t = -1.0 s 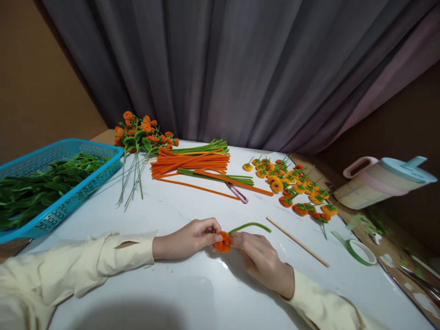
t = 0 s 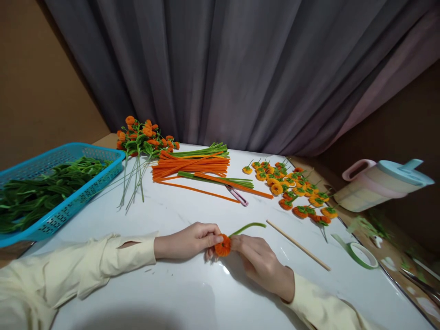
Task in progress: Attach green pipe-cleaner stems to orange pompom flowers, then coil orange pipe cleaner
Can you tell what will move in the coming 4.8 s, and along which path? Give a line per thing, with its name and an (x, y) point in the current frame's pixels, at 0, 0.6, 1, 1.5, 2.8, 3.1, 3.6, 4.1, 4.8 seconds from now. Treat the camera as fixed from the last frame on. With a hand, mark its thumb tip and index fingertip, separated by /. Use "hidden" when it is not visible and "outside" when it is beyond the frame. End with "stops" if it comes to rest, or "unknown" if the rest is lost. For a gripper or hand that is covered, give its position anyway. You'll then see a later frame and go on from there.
orange pompom flower with green pipe-cleaner stem: (223, 245) (222, 243) (214, 224) (213, 218) stops
left hand: (227, 237)/(219, 247) (229, 243)/(220, 242) (218, 225)/(216, 221) (212, 206)/(217, 216) (218, 223)/(223, 218) (215, 215)/(216, 210) (215, 212)/(217, 214) (216, 217)/(221, 218) (216, 212)/(218, 214)
right hand: (243, 246)/(228, 252) (245, 244)/(227, 248) (224, 232)/(219, 233) (227, 227)/(218, 223) (225, 218)/(225, 222) (219, 222)/(223, 231) (216, 221)/(222, 229) (227, 228)/(217, 226) (216, 219)/(222, 226)

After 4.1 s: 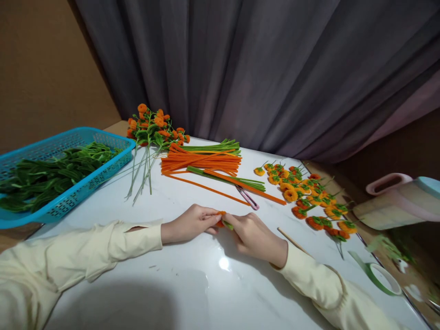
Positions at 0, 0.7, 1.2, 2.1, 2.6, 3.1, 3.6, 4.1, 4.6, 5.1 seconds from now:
orange pompom flower with green pipe-cleaner stem: (221, 219) (222, 217) (220, 224) (221, 225) (222, 221) (221, 227) (221, 226) (224, 223) (221, 226) (221, 243)
thin wooden stick: (296, 244) hidden hidden (300, 248) (256, 260) (252, 260) (252, 255) (258, 250) (277, 239) (278, 238)
left hand: (226, 219)/(230, 221) (226, 214)/(227, 216) (227, 224)/(227, 226) (225, 220)/(226, 216) (226, 226)/(231, 219) (227, 229)/(233, 219) (220, 209)/(233, 214) (229, 224)/(233, 209) (222, 219)/(234, 218) (225, 235)/(231, 240)
right hand: (235, 232)/(226, 229) (226, 222)/(231, 230) (233, 229)/(228, 238) (300, 245)/(293, 243) (240, 239)/(228, 238) (228, 238)/(220, 239) (239, 245)/(220, 226) (235, 238)/(222, 238) (257, 230)/(246, 224) (234, 241)/(228, 241)

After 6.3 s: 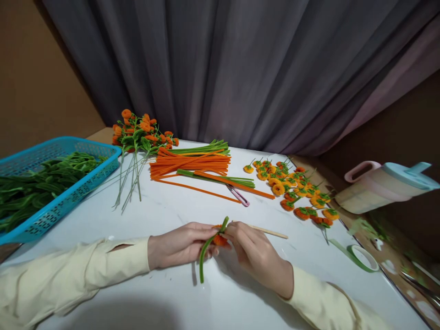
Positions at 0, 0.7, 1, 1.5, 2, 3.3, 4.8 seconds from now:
orange pompom flower with green pipe-cleaner stem: (219, 237) (216, 235) (215, 236) (214, 228) (213, 220) (222, 231) (220, 233)
left hand: (222, 232)/(228, 238) (218, 225)/(218, 220) (219, 226)/(214, 226) (214, 227)/(214, 226) (211, 235)/(224, 231) (222, 224)/(227, 221) (221, 222)/(219, 226)
right hand: (239, 236)/(223, 240) (237, 233)/(218, 234) (233, 232)/(218, 231) (220, 233)/(222, 236) (220, 222)/(221, 231) (243, 230)/(224, 225) (224, 240)/(220, 228)

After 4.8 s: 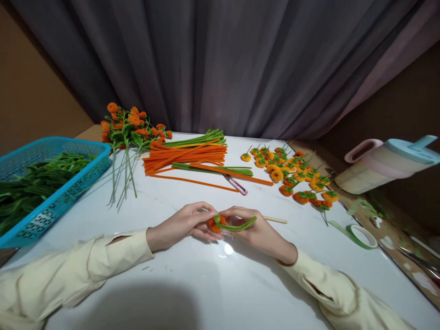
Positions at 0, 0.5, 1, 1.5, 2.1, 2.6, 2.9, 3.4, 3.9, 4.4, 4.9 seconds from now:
orange pompom flower with green pipe-cleaner stem: (217, 223) (216, 221) (216, 229) (217, 221) (221, 217) (221, 215) (222, 220) (220, 230) (218, 236) (219, 235) (222, 232)
left hand: (218, 212)/(217, 216) (218, 217)/(221, 215) (220, 226)/(218, 225) (216, 212)/(214, 218) (216, 212)/(217, 220) (218, 221)/(216, 214) (212, 216)/(219, 208) (215, 235)/(221, 228) (218, 240)/(222, 234) (218, 239)/(223, 235) (220, 236)/(222, 231)
right hand: (221, 230)/(217, 219) (224, 222)/(221, 226) (218, 229)/(218, 234) (222, 218)/(220, 227) (222, 214)/(221, 223) (225, 216)/(222, 218) (237, 228)/(226, 221) (230, 236)/(222, 223) (230, 244)/(218, 236) (230, 242)/(217, 237) (232, 238)/(225, 231)

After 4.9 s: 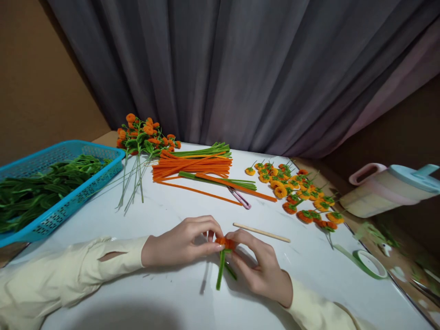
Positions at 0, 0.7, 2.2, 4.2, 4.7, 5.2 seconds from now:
orange pompom flower with green pipe-cleaner stem: (225, 245) (222, 250) (221, 237) (228, 231) stops
left hand: (222, 249)/(224, 244) (225, 253)/(221, 251) (224, 249)/(224, 233) unknown
right hand: (234, 252)/(228, 244) (229, 254)/(226, 246) (235, 243)/(229, 230) unknown

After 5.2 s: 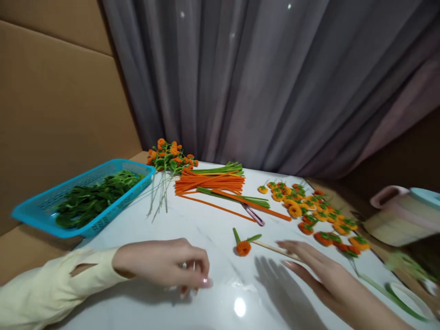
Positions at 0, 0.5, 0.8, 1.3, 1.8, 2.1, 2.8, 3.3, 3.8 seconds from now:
orange pompom flower with green pipe-cleaner stem: (243, 247) (240, 249) (238, 255) (237, 264) (234, 257) (233, 261) (239, 280) (237, 265) (238, 248)
left hand: (214, 282)/(207, 287) (243, 239)/(244, 251) (242, 250)/(245, 245) (241, 253)/(243, 256) (241, 261)/(242, 249) (238, 269)/(240, 255) (236, 271)/(239, 279) (236, 266)/(243, 254) (240, 241)/(246, 240)
right hand: (278, 262)/(268, 245) (257, 254)/(247, 249) (257, 259)/(246, 254) (256, 265)/(247, 261) (258, 262)/(248, 261) (254, 258)/(245, 263) (260, 277)/(255, 291) (250, 263)/(250, 278) (255, 249)/(257, 266)

